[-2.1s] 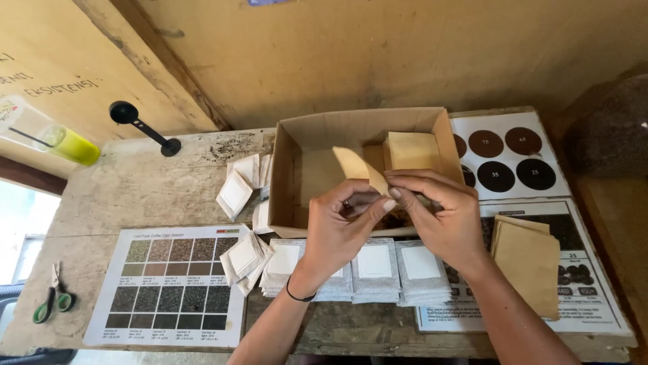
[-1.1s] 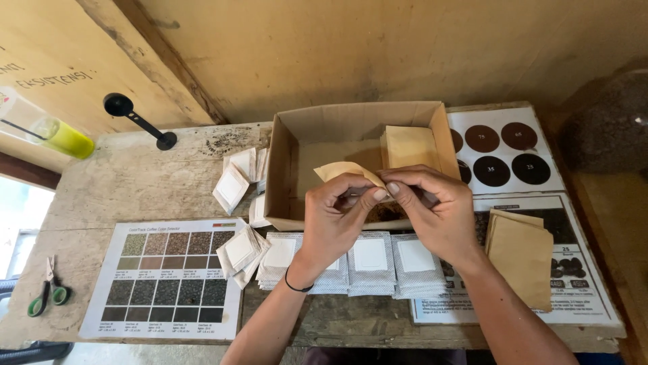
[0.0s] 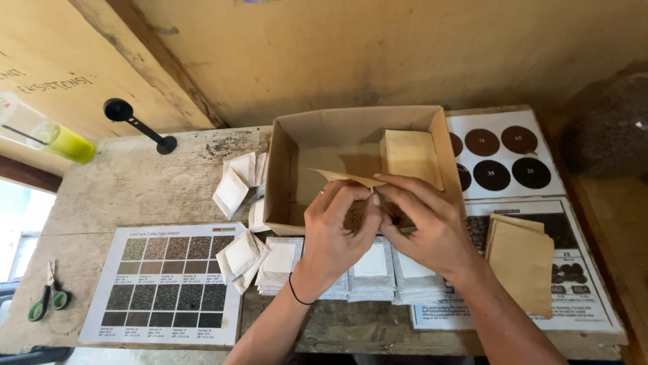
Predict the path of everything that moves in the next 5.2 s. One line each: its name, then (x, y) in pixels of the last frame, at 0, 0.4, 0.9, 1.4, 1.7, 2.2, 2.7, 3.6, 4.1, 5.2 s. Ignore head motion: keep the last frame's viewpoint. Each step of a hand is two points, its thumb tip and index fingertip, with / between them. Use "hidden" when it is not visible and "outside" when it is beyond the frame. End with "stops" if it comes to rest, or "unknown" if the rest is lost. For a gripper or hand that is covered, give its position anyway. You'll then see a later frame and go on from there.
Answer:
brown kraft paper pouch: (349, 179) (375, 169) (372, 173) (376, 174) (375, 177) (369, 181) (331, 205) (330, 201) (338, 198) (344, 195)
left hand: (371, 195)/(372, 201) (326, 165)/(318, 154) (322, 169)/(327, 175) (326, 172)/(333, 174) (323, 173)/(333, 174) (301, 168)/(315, 166) (319, 169)/(317, 173) (313, 174)/(345, 176) (330, 176)/(352, 174) (341, 178)/(355, 170)
right hand: (380, 204)/(373, 194) (419, 180)/(415, 180) (414, 178)/(416, 171) (412, 178)/(412, 179) (417, 179)/(413, 192) (413, 195)/(411, 200) (342, 230)/(335, 231) (282, 278)/(318, 219) (411, 263)/(405, 250) (419, 265)/(439, 258)

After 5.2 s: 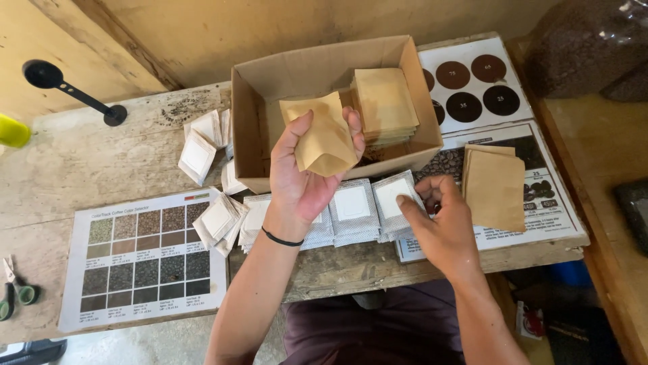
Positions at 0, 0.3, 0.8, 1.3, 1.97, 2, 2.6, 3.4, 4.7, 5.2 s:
brown kraft paper pouch: (320, 135) (312, 131) (285, 92) (271, 106) (292, 112) (292, 112) (293, 115) (293, 117) (296, 115) (288, 112)
white drip coffee filter bag: (397, 199) (416, 198) (340, 140) (333, 148) (347, 162) (347, 162) (347, 169) (348, 170) (356, 165) (349, 155)
left hand: (314, 114)/(329, 107) (299, 108)/(320, 106) (272, 72)/(257, 69) (262, 89)/(224, 72) (293, 97)/(251, 73) (293, 97)/(252, 73) (300, 98)/(255, 73) (301, 97)/(259, 76) (300, 103)/(245, 70) (274, 101)/(240, 63)
right hand: (403, 199)/(422, 190) (426, 197)/(428, 185) (347, 128)/(341, 127) (334, 135)/(324, 138) (347, 138)/(332, 149) (347, 138)/(333, 149) (340, 139)/(330, 160) (340, 138)/(330, 161) (348, 130)/(341, 148) (348, 153)/(342, 144)

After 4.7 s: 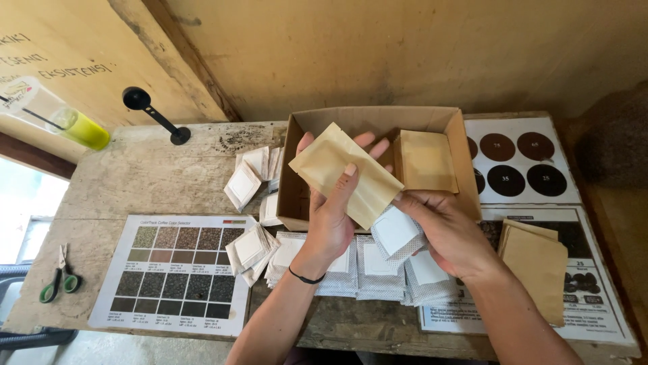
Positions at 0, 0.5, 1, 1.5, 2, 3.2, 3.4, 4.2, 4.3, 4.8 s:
brown kraft paper pouch: (347, 174) (341, 170) (337, 169) (337, 170) (334, 168) (374, 167) (375, 169) (377, 170) (383, 168) (343, 179)
white drip coffee filter bag: (396, 230) (391, 219) (388, 217) (388, 214) (386, 209) (431, 172) (431, 174) (433, 162) (440, 166) (357, 213)
left hand: (354, 167)/(310, 128) (331, 161)/(306, 122) (326, 161)/(301, 122) (315, 158)/(298, 123) (319, 158)/(295, 122) (358, 166)/(362, 160) (356, 166)/(363, 162) (357, 167)/(366, 163) (360, 167)/(368, 158) (334, 160)/(339, 143)
right hand: (392, 194)/(383, 209) (390, 216)/(385, 206) (386, 211)/(391, 186) (385, 204)/(392, 181) (389, 213)/(383, 190) (431, 178)/(442, 173) (426, 181)/(438, 177) (417, 180)/(426, 160) (415, 183)/(421, 173) (371, 202)/(358, 203)

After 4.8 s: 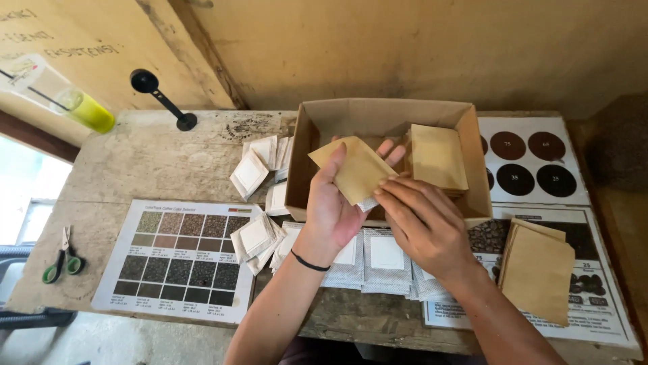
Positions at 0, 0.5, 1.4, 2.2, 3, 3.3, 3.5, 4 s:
brown kraft paper pouch: (354, 169) (354, 172) (353, 169) (372, 149) (393, 171) (392, 173) (390, 171) (393, 179)
white drip coffee filter bag: (368, 204) (366, 206) (366, 205) (413, 176) hidden hidden hidden hidden
left hand: (345, 150)/(350, 133) (344, 151)/(338, 130) (356, 158)/(342, 126) (352, 148)/(346, 135) (377, 167)/(380, 176) (373, 165)/(379, 175) (374, 164)/(381, 175) (369, 162)/(377, 168)
right hand: (383, 193)/(371, 194) (381, 198)/(375, 197) (383, 197)/(380, 198) (412, 183)/(409, 184) (442, 166)/(454, 150) (445, 164)/(444, 154) (442, 163)/(449, 152) (431, 179)/(438, 175)

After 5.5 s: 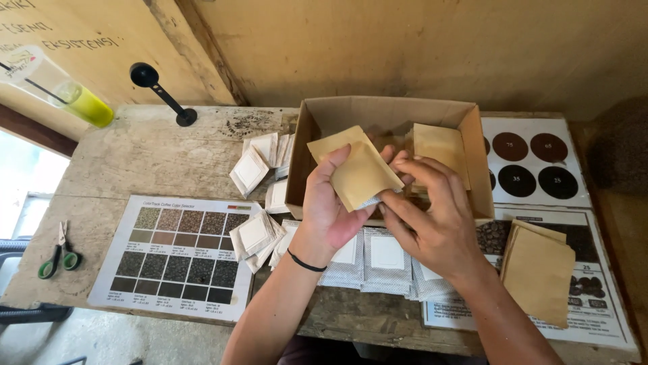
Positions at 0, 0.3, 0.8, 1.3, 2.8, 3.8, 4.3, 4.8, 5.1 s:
brown kraft paper pouch: (356, 167) (355, 168) (354, 175) (358, 176) (401, 145) (403, 145) (402, 146) (402, 168) (411, 172)
left hand: (351, 148)/(373, 144) (353, 152)/(358, 132) (336, 143)/(336, 127) (339, 143)/(347, 131) (408, 187)/(399, 207) (408, 189)/(400, 209) (410, 183)/(406, 194) (405, 180)/(401, 182) (392, 179)/(387, 190)
right hand: (383, 197)/(378, 191) (382, 197)/(383, 195) (384, 198)/(385, 206) (386, 199)/(390, 208) (421, 180)/(423, 198) (422, 181)/(425, 202) (434, 177)/(434, 195) (417, 179)/(419, 185) (415, 185)/(422, 193)

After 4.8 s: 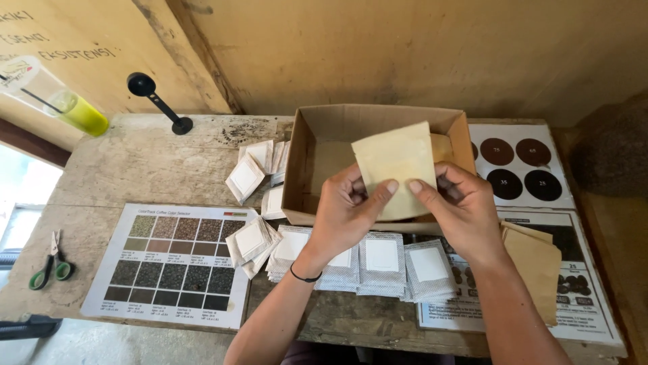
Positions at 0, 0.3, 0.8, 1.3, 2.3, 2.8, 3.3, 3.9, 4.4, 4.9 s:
brown kraft paper pouch: (396, 170) (404, 174) (402, 159) (422, 149) (443, 159) (443, 159) (440, 160) (442, 159) (450, 159) (442, 161)
left hand: (399, 182)/(395, 183) (386, 182)/(381, 192) (411, 187)/(399, 178) (415, 179)/(400, 180) (442, 178)/(411, 152) (443, 178)/(427, 155) (413, 189)/(449, 145) (432, 202)/(438, 133) (451, 129)/(423, 150) (443, 144)/(418, 148)
right hand: (410, 181)/(411, 187) (408, 187)/(415, 195) (417, 185)/(419, 187) (441, 181)/(449, 168) (484, 159)/(485, 159) (480, 159)/(484, 159) (480, 160)/(483, 159) stops

